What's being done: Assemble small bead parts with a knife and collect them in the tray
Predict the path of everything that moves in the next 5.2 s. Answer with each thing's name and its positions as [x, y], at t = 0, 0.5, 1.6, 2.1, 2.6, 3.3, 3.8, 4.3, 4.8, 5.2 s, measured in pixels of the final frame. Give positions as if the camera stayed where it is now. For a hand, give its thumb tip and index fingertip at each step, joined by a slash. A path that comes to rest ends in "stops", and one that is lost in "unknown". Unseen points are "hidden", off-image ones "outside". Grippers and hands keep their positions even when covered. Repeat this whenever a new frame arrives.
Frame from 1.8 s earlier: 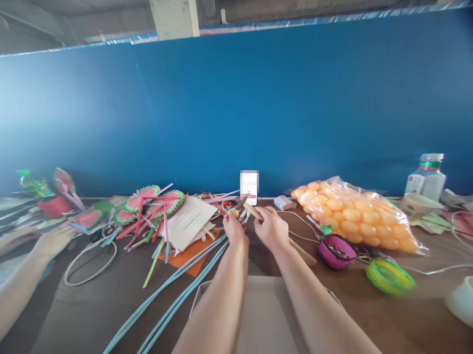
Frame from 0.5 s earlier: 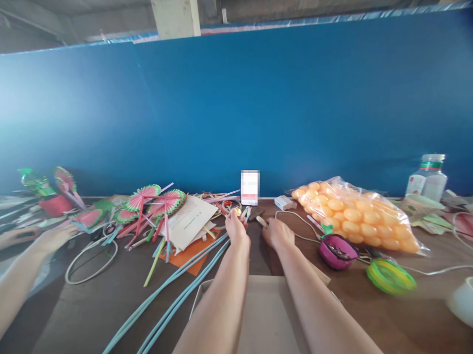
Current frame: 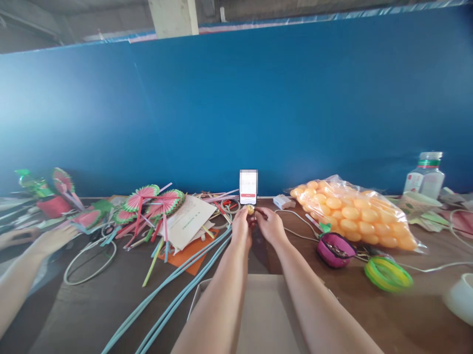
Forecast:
small yellow craft piece: [250, 210] [253, 210] [255, 208] [253, 210] [253, 213] [254, 214] [254, 215] [254, 215] [241, 208] [234, 210]
small metal clip: hidden hidden hidden hidden hidden hidden hidden hidden [251, 205] [242, 209]
left hand: [247, 206]/[248, 207] [251, 206]/[251, 205] [253, 206]/[253, 204] [251, 205]/[251, 206] [249, 209]/[251, 212] [251, 211]/[252, 214] [251, 212]/[252, 215] [251, 212]/[252, 214] [235, 207]/[238, 208] [229, 210]/[229, 210]
right hand: [257, 213]/[253, 209] [258, 206]/[254, 206] [254, 208]/[253, 206] [261, 206]/[260, 206] [294, 208]/[292, 210] [347, 251]/[338, 252] [343, 251]/[337, 252] unknown

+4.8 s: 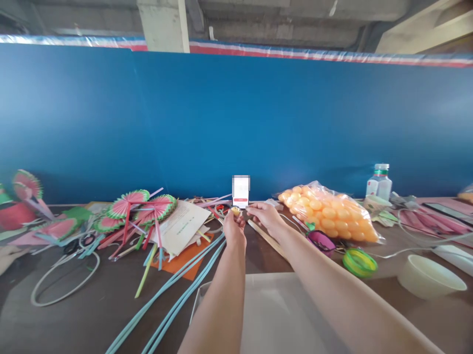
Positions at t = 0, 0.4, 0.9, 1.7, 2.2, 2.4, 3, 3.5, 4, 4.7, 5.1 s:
small metal clip: [247, 207] [237, 213] [237, 213] [237, 213] [238, 213] [238, 214] [243, 210] hidden hidden hidden hidden
left hand: [230, 211]/[233, 211] [225, 213]/[224, 213] [225, 214]/[226, 214] [228, 211]/[228, 213] [229, 211]/[230, 212] [229, 212]/[230, 213] [234, 211]/[234, 210] [236, 209]/[232, 207] stops
right hand: [247, 209]/[248, 211] [240, 214]/[238, 215] [241, 218]/[239, 217] [238, 211]/[238, 219] [237, 214]/[239, 218] [240, 213]/[240, 215] [245, 208]/[245, 209] stops

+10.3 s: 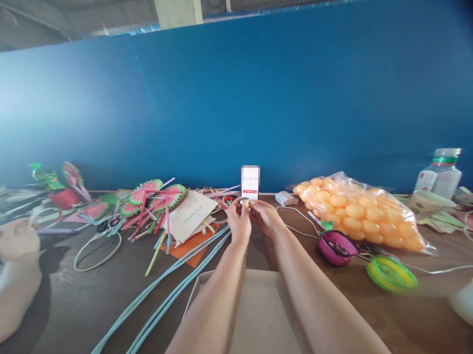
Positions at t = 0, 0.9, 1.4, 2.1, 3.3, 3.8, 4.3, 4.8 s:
wooden-handled hammer: hidden hidden [282, 242] [283, 234] [283, 227] stops
small yellow craft piece: [247, 205] [245, 203] [239, 207] stops
left hand: [245, 202]/[241, 198] [245, 200]/[241, 197] [234, 202]/[234, 204] [231, 204]/[233, 205] stops
right hand: [249, 201]/[249, 203] [246, 200]/[249, 204] [265, 191]/[266, 195] [261, 216]/[261, 211] [255, 209]/[251, 204] stops

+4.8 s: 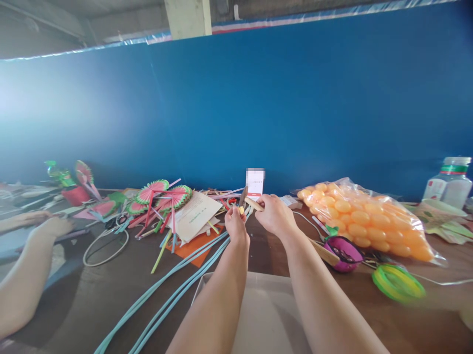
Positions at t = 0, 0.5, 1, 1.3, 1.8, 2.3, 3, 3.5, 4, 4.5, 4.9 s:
wooden-handled hammer: [290, 229] [290, 230] [295, 238] [294, 243] [293, 248] stops
small yellow craft piece: [241, 210] [241, 212] [240, 210] [241, 210] [247, 209] [250, 209] [251, 209] [250, 208] [241, 209] stops
left hand: [234, 206]/[235, 207] [234, 206]/[235, 208] [235, 206]/[235, 208] [235, 207]/[235, 208] [242, 205]/[242, 206] [245, 205]/[249, 206] [245, 205]/[250, 207] [245, 204]/[249, 207] [235, 206]/[239, 208] stops
right hand: [260, 211]/[257, 207] [260, 213]/[256, 208] [264, 218]/[267, 216] [263, 217]/[269, 221] [252, 210]/[250, 205] [248, 210]/[249, 203] [249, 210]/[249, 203] [250, 209]/[248, 203] [253, 212]/[252, 212] [253, 240]/[250, 235] [254, 234]/[252, 233]

